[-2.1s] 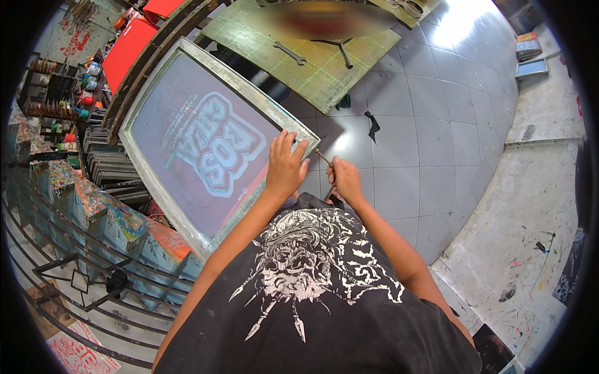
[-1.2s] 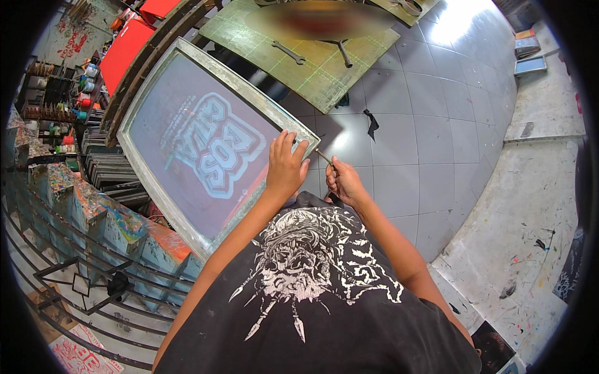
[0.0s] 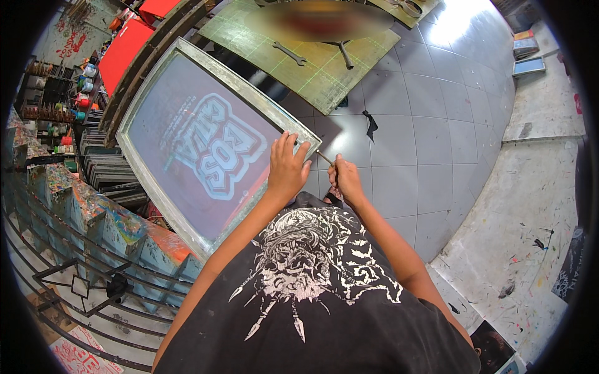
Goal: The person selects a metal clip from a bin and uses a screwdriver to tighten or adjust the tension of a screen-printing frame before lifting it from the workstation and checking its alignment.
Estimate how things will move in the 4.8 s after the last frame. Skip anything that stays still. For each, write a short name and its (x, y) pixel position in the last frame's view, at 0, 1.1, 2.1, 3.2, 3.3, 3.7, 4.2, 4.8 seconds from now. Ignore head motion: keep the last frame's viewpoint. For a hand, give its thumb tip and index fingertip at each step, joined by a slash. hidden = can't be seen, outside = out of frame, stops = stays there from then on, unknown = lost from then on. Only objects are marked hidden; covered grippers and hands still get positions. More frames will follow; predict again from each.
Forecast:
metal screen-printing frame: (209, 143) (206, 142) (194, 138) (189, 154) (189, 154) (189, 154) (207, 142) (211, 138)
long metal bolt: hidden hidden hidden (333, 157) (328, 195) (259, 252) (239, 255) (238, 254)
left hand: (307, 164)/(307, 144) (308, 164)/(307, 144) (239, 251)/(228, 246) unknown
right hand: (333, 158)/(329, 171) (330, 167)/(332, 173) (264, 32)/(270, 23) (345, 149)/(343, 147) (343, 196)/(341, 194) (267, 262)/(269, 258) (247, 262)/(249, 256) (243, 260)/(245, 257)

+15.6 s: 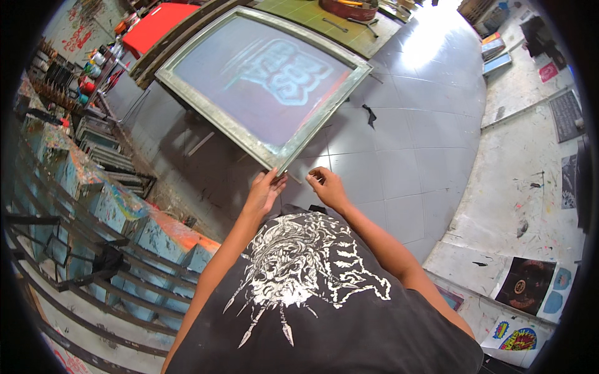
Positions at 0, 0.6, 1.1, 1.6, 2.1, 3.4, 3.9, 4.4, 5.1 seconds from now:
metal screen-printing frame: (266, 79) (271, 76) (274, 71) (270, 72) (270, 74) hidden outside (261, 48) (272, 79)
long metal bolt: (376, 79) (376, 80) (374, 84) (370, 86) stops
left hand: (273, 169)/(275, 174) (246, 182)/(250, 181) (237, 184)/(239, 185) (247, 167)/(243, 171) (240, 167)/(236, 172) unknown
right hand: (311, 175)/(314, 173) (377, 90)/(380, 91) (378, 86)/(378, 96) (374, 89)/(373, 99) (363, 68)/(362, 74) unknown

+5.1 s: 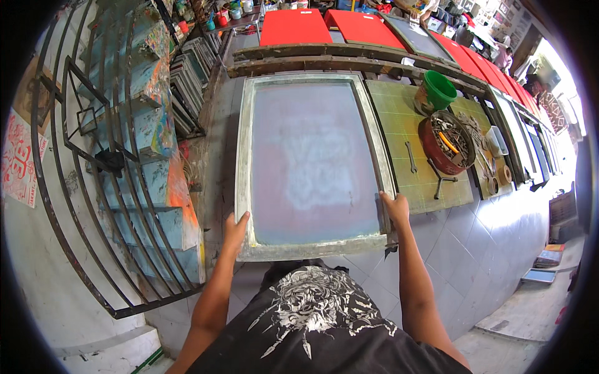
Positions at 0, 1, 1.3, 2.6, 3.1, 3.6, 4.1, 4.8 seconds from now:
right hand: (381, 194)/(392, 201) (386, 189)/(384, 191) (386, 189)/(384, 191) (386, 189)/(384, 191) (385, 193)/(385, 192) stops

